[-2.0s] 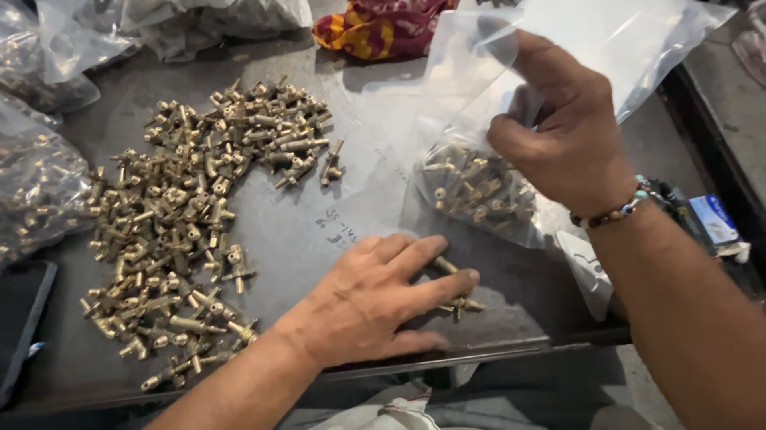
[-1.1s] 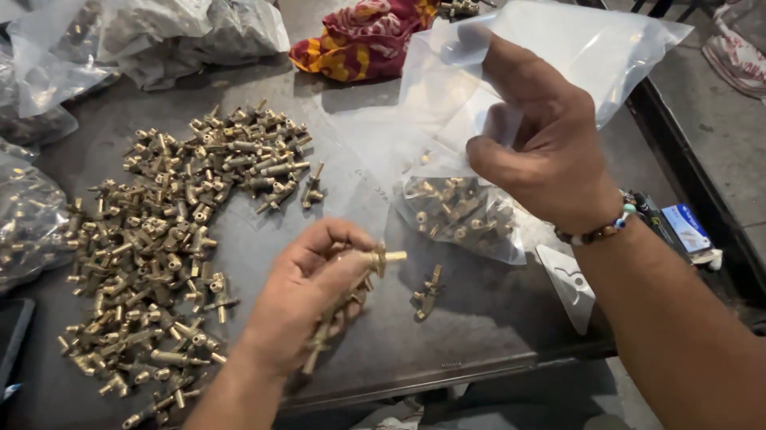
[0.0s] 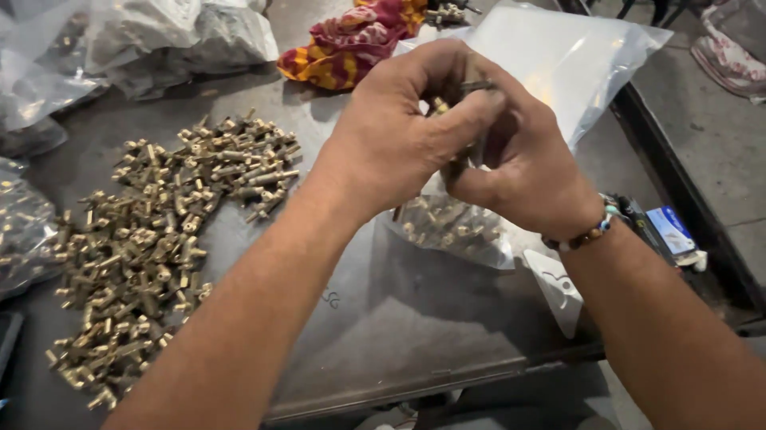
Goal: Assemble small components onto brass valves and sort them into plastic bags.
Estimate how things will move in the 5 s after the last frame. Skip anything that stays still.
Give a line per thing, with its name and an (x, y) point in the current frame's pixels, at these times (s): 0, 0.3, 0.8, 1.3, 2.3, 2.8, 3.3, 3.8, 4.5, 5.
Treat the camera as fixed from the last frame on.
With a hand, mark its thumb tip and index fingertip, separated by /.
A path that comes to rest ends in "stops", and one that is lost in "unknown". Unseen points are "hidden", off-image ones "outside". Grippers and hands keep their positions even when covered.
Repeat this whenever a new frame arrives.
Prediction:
clear plastic bag of brass valves: (452, 209) (450, 194) (446, 198) (447, 170) (460, 151) (451, 163) (447, 167) (450, 170) (445, 167) (442, 169)
handful of brass valves: (455, 107) (430, 118) (454, 120) hidden hidden hidden hidden hidden hidden hidden
handful of brass valves: (266, 185) hidden hidden hidden (282, 147) (337, 252) (343, 259) (349, 264) (352, 268) (348, 274)
left hand: (491, 98)/(473, 104) (441, 134)/(423, 106) (466, 1)/(451, 13) (389, 136)/(375, 116) (319, 148)/(296, 129) (332, 309)/(320, 198) (337, 305)/(312, 253) (328, 222)/(344, 204) (351, 235)/(349, 221) (311, 235)/(301, 234)
right hand: (454, 175)/(449, 80) (453, 166)/(454, 48) (446, 173)/(458, 43) (449, 159)/(467, 50) (488, 103)/(505, 12) (490, 119)/(495, 38) (486, 123)/(493, 30) (488, 121)/(487, 49) (489, 126)/(489, 56) (483, 124)/(488, 59)

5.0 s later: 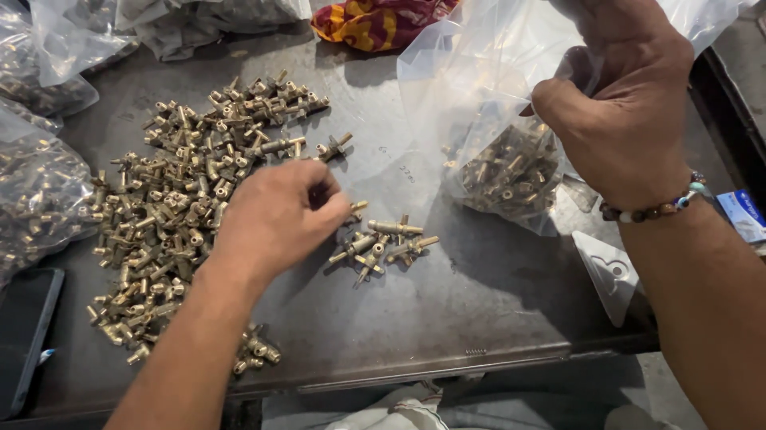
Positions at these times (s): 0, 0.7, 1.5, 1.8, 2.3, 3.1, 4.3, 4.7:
clear plastic bag of brass valves: (493, 129) (504, 123) (534, 163) (498, 110) (502, 142) (501, 150) (505, 155) (501, 158)
handful of brass valves: (381, 242) (419, 255) (521, 69) hidden hidden hidden hidden hidden
handful of brass valves: hidden hidden hidden hidden (281, 122) (345, 240) (384, 272) (373, 276)
left hand: (343, 201)/(332, 199) (433, 269)/(419, 229) (581, 74)/(549, 10) (472, 149)/(440, 114) (315, 151)/(286, 88) (315, 272)/(305, 202) (305, 235)/(296, 216) (372, 304)/(348, 266)
right hand: (545, 76)/outside (541, 84)/outside (539, 123)/outside (547, 120)/outside (545, 81)/outside (539, 90)/outside (541, 88)/outside (540, 89)/(548, 4)

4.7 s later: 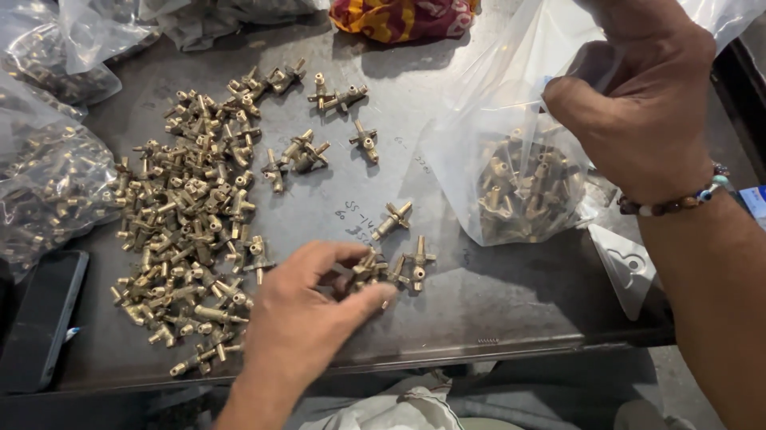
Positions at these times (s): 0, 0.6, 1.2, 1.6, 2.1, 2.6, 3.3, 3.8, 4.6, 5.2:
clear plastic bag of brass valves: (517, 149) (505, 153) (495, 156) (488, 165) (505, 200) (518, 204) (515, 197) (522, 190) (548, 115) (550, 142)
handful of brass valves: (385, 265) (365, 236) (401, 268) (300, 199) (486, 117) (508, 114) (498, 148) (520, 134) (540, 110) hidden
left hand: (385, 291)/(362, 254) (376, 257)/(369, 207) (416, 285)/(415, 241) (353, 226)/(330, 204) (500, 144)/(485, 105) (503, 145)/(498, 80) (458, 143)/(496, 117) (507, 125)/(558, 49) (465, 77)/(442, 104) (520, 163)/(510, 107)
right hand: (558, 80)/outside (548, 82)/outside (542, 115)/outside (528, 145)/(523, 18) (527, 172)/(499, 24) (524, 173)/(495, 23) (534, 158)/(505, 30) (543, 140)/(531, 28) (597, 97)/outside (589, 103)/outside

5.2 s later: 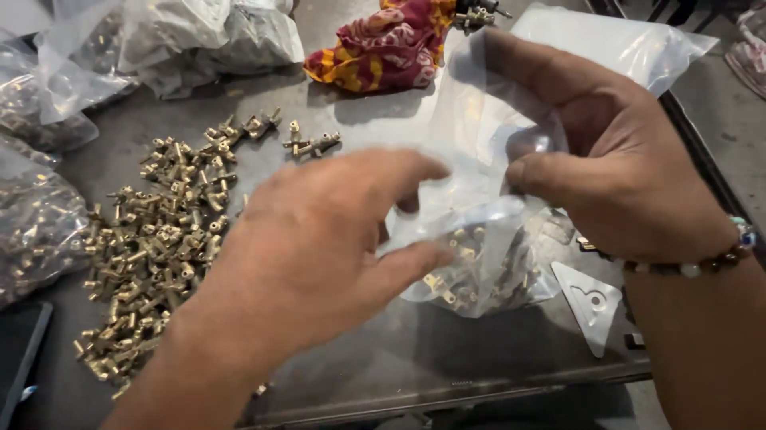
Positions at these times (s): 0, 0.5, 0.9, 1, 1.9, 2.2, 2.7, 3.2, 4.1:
clear plastic bag of brass valves: (481, 203) (468, 191) (475, 209) (474, 207) (473, 197) (468, 197) (515, 284) (460, 225) (457, 217)
handful of brass valves: (257, 205) (257, 205) (327, 232) (335, 249) (351, 244) (358, 263) (488, 155) (438, 195) hidden
left hand: (448, 229)/(438, 177) (277, 170)/(255, 138) (338, 236)/(325, 209) (334, 226)/(322, 201) (383, 269)/(350, 220) (371, 267)/(355, 249) (567, 185)/(516, 164) (455, 200)/(428, 146) (290, 333)/(286, 240)
right hand: (510, 169)/(486, 47) (534, 99)/(548, 93) (526, 140)/(491, 96) (528, 140)/(493, 93) (526, 121)/(519, 65) (531, 144)/(524, 66) (511, 237)/(494, 108) (494, 211)/(462, 90) (487, 155)/(474, 113)

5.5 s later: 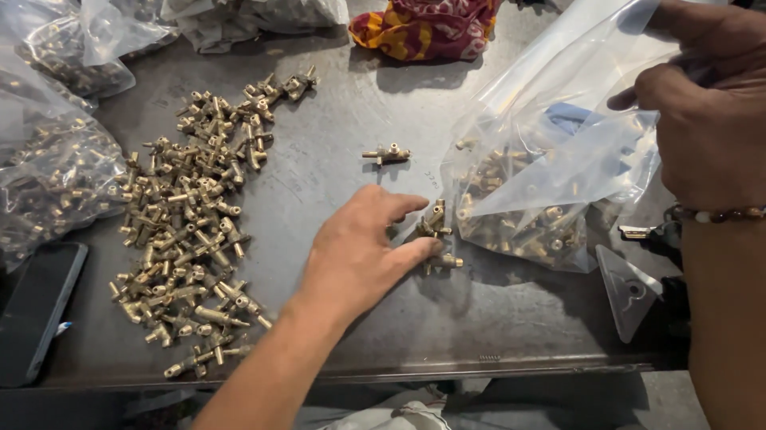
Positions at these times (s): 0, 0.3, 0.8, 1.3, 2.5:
clear plastic bag of brass valves: (539, 167) (538, 170) (530, 170) (528, 185) (490, 184)
handful of brass valves: (433, 236) (421, 226) (413, 248) (375, 281) (458, 162)
left hand: (433, 243)/(422, 210) (426, 241)/(406, 185) (425, 271)/(416, 235) (392, 301)/(383, 273) (423, 237)/(420, 220)
right hand: (649, 73)/(632, 17) (643, 84)/(623, 31) (619, 95)/(618, 35) (574, 163)/(587, 32) (534, 180)/(505, 107)

